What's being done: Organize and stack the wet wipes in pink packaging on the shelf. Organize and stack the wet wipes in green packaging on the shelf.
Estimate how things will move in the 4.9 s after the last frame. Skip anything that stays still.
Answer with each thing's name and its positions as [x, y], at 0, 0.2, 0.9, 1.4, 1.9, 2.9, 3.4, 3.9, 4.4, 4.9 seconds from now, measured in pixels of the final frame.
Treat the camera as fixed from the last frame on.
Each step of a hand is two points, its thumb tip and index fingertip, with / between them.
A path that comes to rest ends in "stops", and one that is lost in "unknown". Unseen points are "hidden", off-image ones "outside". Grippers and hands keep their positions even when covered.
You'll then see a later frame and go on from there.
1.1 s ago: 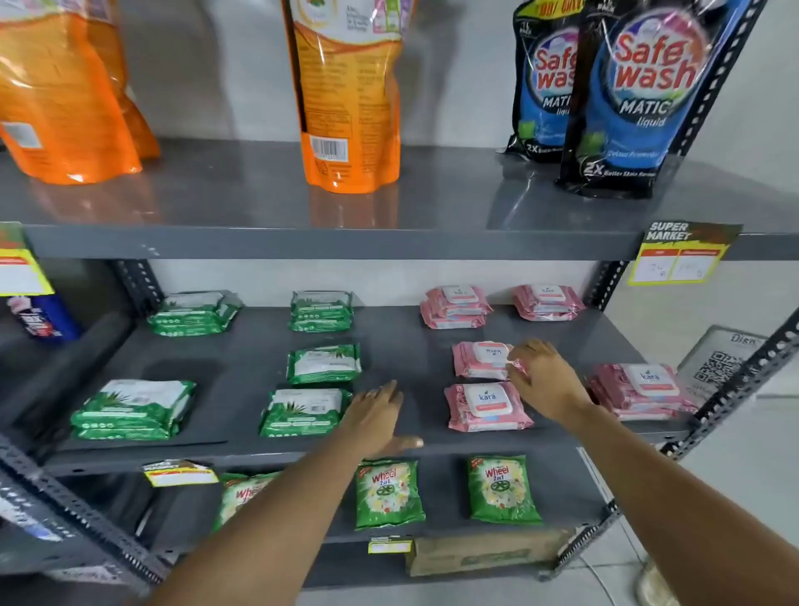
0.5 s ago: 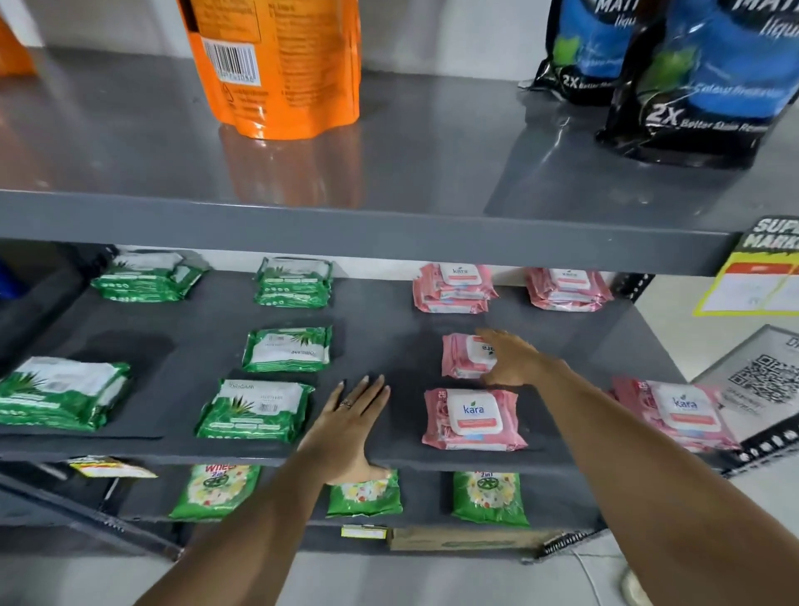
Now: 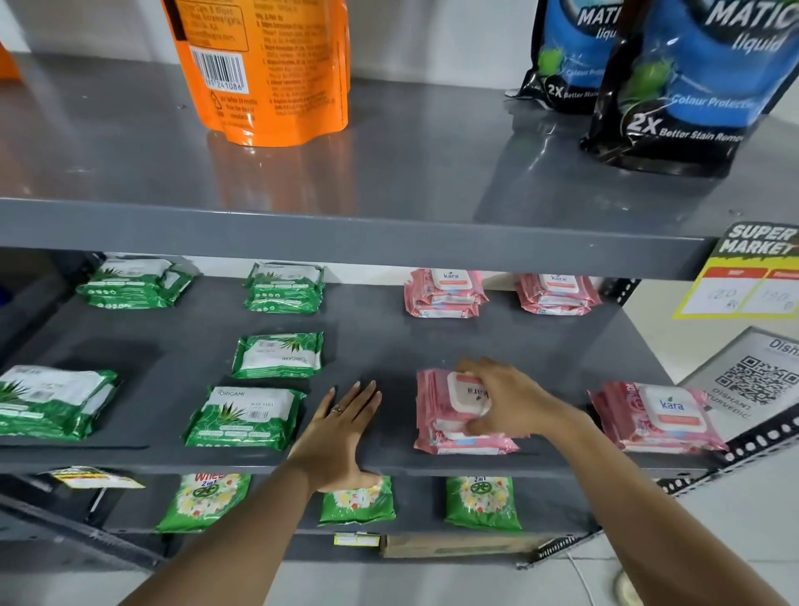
pink Kara wet wipes pack: [459, 400] [462, 412] [459, 420] [475, 424] [467, 411] stops
green wet wipes pack: [277, 355] [277, 355] [277, 355] [277, 355] [277, 355] [277, 355] [277, 355] [268, 355] [245, 355] [218, 401]
left hand: [385, 476]/[378, 388] [386, 475]/[378, 388] [387, 476]/[378, 388] [385, 477]/[377, 388] [385, 477]/[377, 388] [384, 477]/[377, 390] [364, 466]/[338, 375] [174, 487]/[172, 387] [181, 473]/[176, 384] [180, 469]/[174, 384]
right hand: [466, 436]/[458, 379] [460, 447]/[456, 381] [452, 404]/[466, 377] [457, 411]/[469, 381] [467, 427]/[480, 377] [479, 434]/[470, 380] [409, 372]/[409, 332] [286, 377]/[282, 322] [250, 388]/[261, 346] [195, 395]/[240, 359]

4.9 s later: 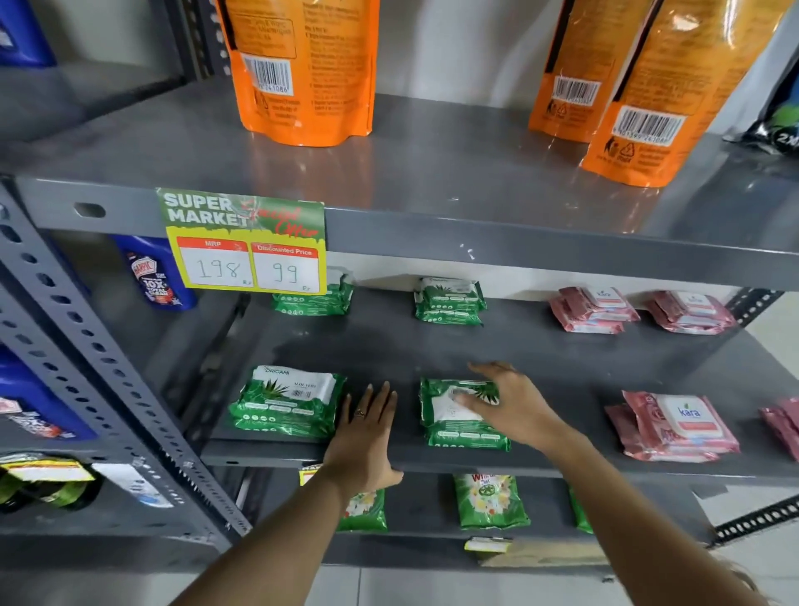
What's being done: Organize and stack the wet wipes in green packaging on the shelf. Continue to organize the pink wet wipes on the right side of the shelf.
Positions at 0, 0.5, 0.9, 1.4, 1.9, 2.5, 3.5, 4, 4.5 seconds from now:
right hand: [456, 398]/[470, 366] [470, 396]/[461, 389] [460, 426]/[458, 391] [453, 416]/[465, 393] [452, 416]/[461, 377] [463, 437]/[458, 378] [482, 411]/[480, 367] [507, 399]/[510, 358] [662, 429]/[662, 399]

